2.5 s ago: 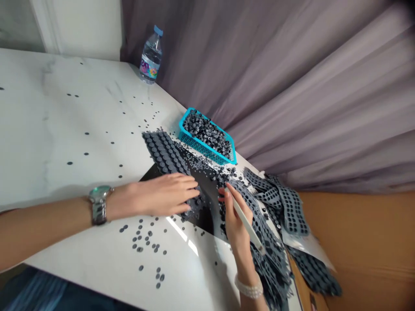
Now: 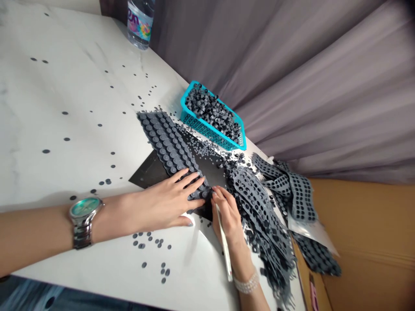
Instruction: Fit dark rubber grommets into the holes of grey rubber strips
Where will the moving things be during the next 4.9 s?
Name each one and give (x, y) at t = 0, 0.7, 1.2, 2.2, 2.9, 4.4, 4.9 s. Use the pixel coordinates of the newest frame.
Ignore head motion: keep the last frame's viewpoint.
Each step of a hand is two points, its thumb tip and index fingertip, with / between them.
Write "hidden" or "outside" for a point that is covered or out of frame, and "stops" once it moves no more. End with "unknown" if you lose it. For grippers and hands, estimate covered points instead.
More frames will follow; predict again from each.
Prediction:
white tweezers: (223, 238) (224, 233) (230, 216) (231, 205) (209, 210) (223, 190) (214, 202)
right hand: (215, 203)/(209, 194) (209, 198)/(204, 194) (225, 191)/(220, 186) (222, 182)/(218, 179) (202, 181)/(196, 176) (210, 170)/(207, 166) (198, 177)/(193, 173)

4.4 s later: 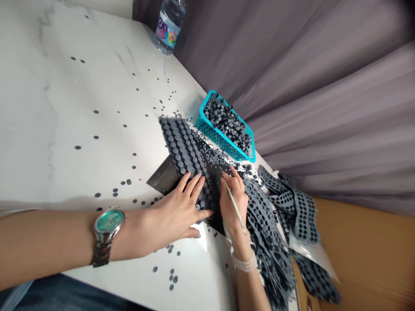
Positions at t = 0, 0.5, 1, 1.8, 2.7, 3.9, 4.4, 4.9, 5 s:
white tweezers: (235, 205) (226, 217) (222, 211) (226, 221) (227, 209) (222, 199) (226, 189) (221, 191) (220, 192)
right hand: (223, 181)/(219, 177) (210, 188)/(206, 183) (220, 182)/(215, 177) (211, 189)/(207, 185) (210, 182)/(205, 179) (206, 175)/(201, 172) (219, 167)/(215, 164) (205, 169)/(200, 166) (204, 169)/(199, 166)

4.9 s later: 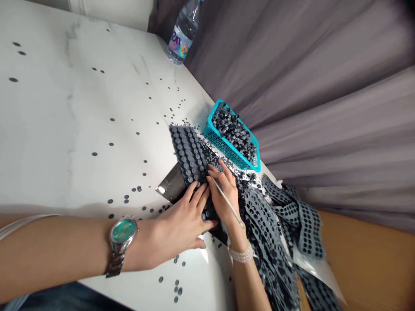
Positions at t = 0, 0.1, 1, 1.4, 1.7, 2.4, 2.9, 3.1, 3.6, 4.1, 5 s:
grey rubber strip with grommets: (196, 173) (196, 173) (196, 174) (197, 174) (198, 174) (200, 178) (199, 186) (199, 186) (201, 188) (201, 190) (203, 192)
white tweezers: (227, 200) (226, 202) (224, 193) (221, 182) (229, 187) (220, 183) (230, 192) (227, 193) (233, 185) (228, 191) (229, 188)
left hand: (206, 243)/(212, 218) (207, 242)/(212, 217) (208, 242)/(213, 217) (208, 242)/(213, 217) (209, 246)/(212, 222) (207, 252)/(213, 225) (205, 273)/(214, 238) (205, 272)/(214, 238) (203, 276)/(214, 242) (201, 273)/(215, 244) (201, 275)/(214, 249)
right hand: (211, 177)/(206, 174) (210, 177)/(205, 174) (208, 171)/(204, 168) (216, 162)/(212, 161) (213, 166)/(209, 163) (214, 162)/(210, 160) (210, 171)/(206, 168) (209, 172)/(204, 168) (219, 164)/(216, 162) (210, 171)/(206, 167) (211, 167)/(208, 164)

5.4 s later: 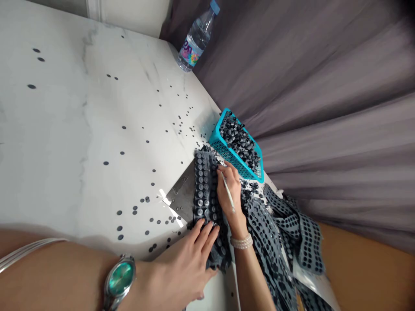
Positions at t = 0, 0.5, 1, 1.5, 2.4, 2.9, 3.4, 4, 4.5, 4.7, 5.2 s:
grey rubber strip with grommets: (207, 201) (208, 203) (209, 204) (209, 205) (209, 206) (208, 206) (210, 206) (208, 209) (211, 224) stops
white tweezers: (228, 191) (232, 193) (230, 182) (233, 186) (238, 182) (226, 188) (229, 176) (244, 189) (238, 197) (232, 201) (224, 201)
left hand: (203, 288)/(218, 262) (205, 288)/(217, 264) (204, 289)/(215, 265) (205, 289)/(215, 266) (210, 285)/(215, 264) (206, 287)/(213, 264) (208, 286)/(213, 261) (223, 310)/(250, 277) (207, 199)/(208, 179) stops
right hand: (222, 171)/(217, 168) (217, 174)/(214, 170) (226, 166)/(222, 164) (218, 169)/(215, 165) (225, 165)/(222, 163) (213, 170)/(210, 165) (222, 159)/(218, 159) (230, 171)/(227, 169) (220, 177)/(217, 171) (216, 179)/(212, 172) (214, 179)/(209, 175)

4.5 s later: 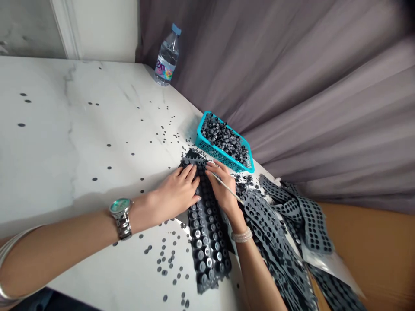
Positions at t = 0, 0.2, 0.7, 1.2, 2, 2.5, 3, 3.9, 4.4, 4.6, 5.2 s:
white tweezers: (226, 187) (222, 191) (215, 193) (218, 193) (226, 198) (222, 199) (217, 200) (220, 200) (235, 190) (234, 198) (215, 209)
right hand: (208, 171)/(205, 167) (204, 174)/(201, 169) (203, 175)/(199, 171) (204, 176)/(200, 173) (208, 179)/(204, 174) (205, 182)/(201, 177) (207, 178)/(202, 173) (206, 181)/(201, 175) (223, 173)/(220, 171) (216, 180)/(213, 175) (211, 181)/(204, 178)

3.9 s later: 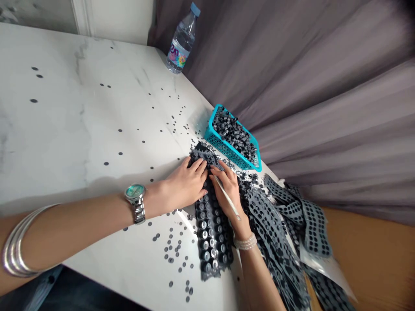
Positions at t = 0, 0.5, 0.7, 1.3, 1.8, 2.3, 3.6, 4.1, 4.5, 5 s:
grey rubber strip with grommets: (209, 208) (210, 207) (210, 207) (209, 205) (209, 206) (210, 205) (209, 198) stops
white tweezers: (226, 196) (242, 187) (241, 195) (221, 204) (230, 204) (219, 203) (223, 197) (236, 192) (232, 203) (220, 202)
left hand: (208, 188)/(207, 169) (207, 188)/(208, 169) (208, 187)/(208, 167) (206, 187)/(206, 170) (206, 186)/(206, 167) (206, 187)/(206, 167) (200, 183)/(200, 178) (200, 184)/(203, 176) stops
right hand: (213, 176)/(209, 169) (231, 169)/(227, 167) (224, 175)/(220, 171) (218, 176)/(211, 172) (214, 182)/(210, 176) (214, 178)/(207, 175) (210, 176)/(204, 171) (222, 170)/(218, 166) (213, 181)/(209, 176) (220, 176)/(213, 172)

